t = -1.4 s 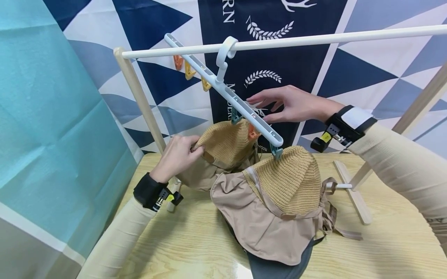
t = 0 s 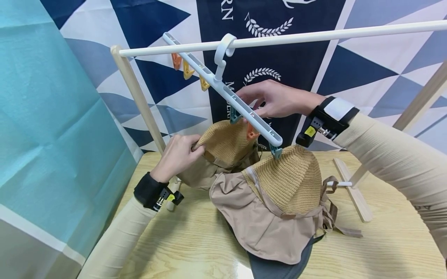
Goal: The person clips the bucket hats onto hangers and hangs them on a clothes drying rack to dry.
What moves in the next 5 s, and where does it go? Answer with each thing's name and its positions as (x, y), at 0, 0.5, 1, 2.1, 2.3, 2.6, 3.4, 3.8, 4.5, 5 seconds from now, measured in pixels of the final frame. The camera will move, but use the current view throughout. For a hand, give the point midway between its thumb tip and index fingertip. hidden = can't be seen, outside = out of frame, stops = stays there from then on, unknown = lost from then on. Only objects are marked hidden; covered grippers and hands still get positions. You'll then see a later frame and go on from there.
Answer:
left hand: (206, 149) (206, 149) (205, 149) (208, 148) (209, 148) (209, 148) (208, 147) (214, 145) stops

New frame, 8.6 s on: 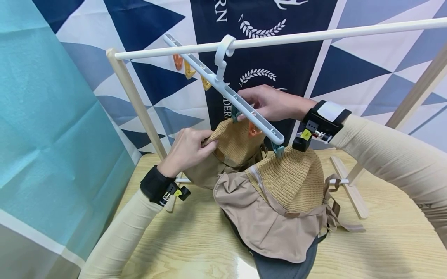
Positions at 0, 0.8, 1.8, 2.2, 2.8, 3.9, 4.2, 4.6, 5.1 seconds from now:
right hand: (247, 116) (247, 114) (271, 108) (287, 107) (307, 101) (310, 115) (310, 122) (310, 129) (317, 134)

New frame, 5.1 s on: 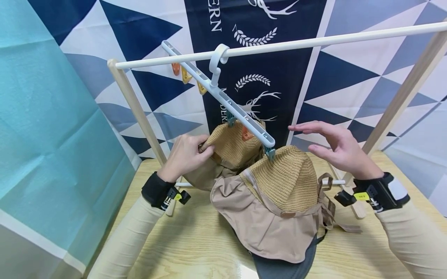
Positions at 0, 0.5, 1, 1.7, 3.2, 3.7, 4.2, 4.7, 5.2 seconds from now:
left hand: (214, 150) (213, 151) (214, 151) (216, 150) (191, 135) (185, 142) (182, 143) (178, 142) (176, 141)
right hand: (309, 136) (311, 139) (317, 140) (320, 144) (315, 146) (313, 146) (311, 144) (286, 129) (260, 123)

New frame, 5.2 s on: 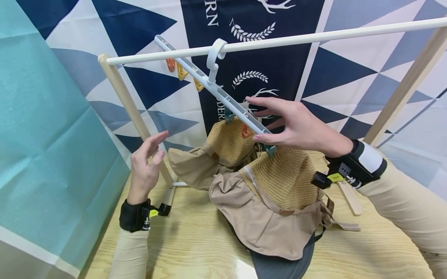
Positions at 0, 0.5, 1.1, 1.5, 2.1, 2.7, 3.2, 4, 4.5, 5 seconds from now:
light blue hanger with colored clips: (212, 87) (210, 86) (215, 86) (228, 86) (250, 82) stops
straw hat with beige cloth brim: (217, 155) (217, 155) (221, 154) (226, 152) (240, 147) stops
straw hat with beige cloth brim and ties: (270, 201) (271, 200) (275, 199) (281, 200) (293, 201) stops
dark gray bucket hat with lettered band: (277, 267) (277, 267) (277, 267) (277, 267) (277, 267) (277, 267) (277, 267) (277, 267) (275, 251) (277, 250)
left hand: (171, 140) (171, 140) (174, 140) (175, 141) (180, 144) (194, 155) (202, 172) (235, 194) (245, 199) (248, 205)
right hand: (258, 121) (256, 123) (265, 120) (279, 119) (302, 119) stops

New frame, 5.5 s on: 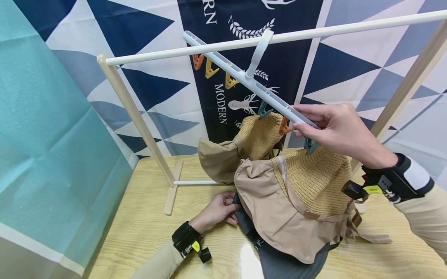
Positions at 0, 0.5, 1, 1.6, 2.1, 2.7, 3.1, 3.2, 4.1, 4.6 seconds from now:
light blue hanger with colored clips: (249, 81) (250, 81) (249, 81) (250, 81) (252, 79) (256, 80) (260, 80) (262, 81) (274, 82) (269, 84)
straw hat with beige cloth brim: (241, 148) (241, 148) (240, 146) (239, 145) (238, 141) (244, 144) (247, 146) (249, 146) (261, 148) (258, 158)
straw hat with beige cloth brim and ties: (295, 201) (296, 202) (293, 201) (291, 199) (291, 197) (296, 200) (303, 201) (304, 201) (316, 205) (312, 216)
dark gray bucket hat with lettered band: (274, 256) (273, 256) (267, 254) (260, 251) (247, 245) (232, 226) (223, 214) (221, 213) (211, 207) (212, 212)
left hand: (248, 203) (246, 203) (243, 201) (239, 201) (231, 197) (211, 190) (201, 183) (197, 181) (188, 178) (190, 179)
right hand: (302, 118) (303, 118) (303, 118) (303, 118) (305, 118) (310, 119) (317, 118) (319, 119) (332, 120) (323, 128)

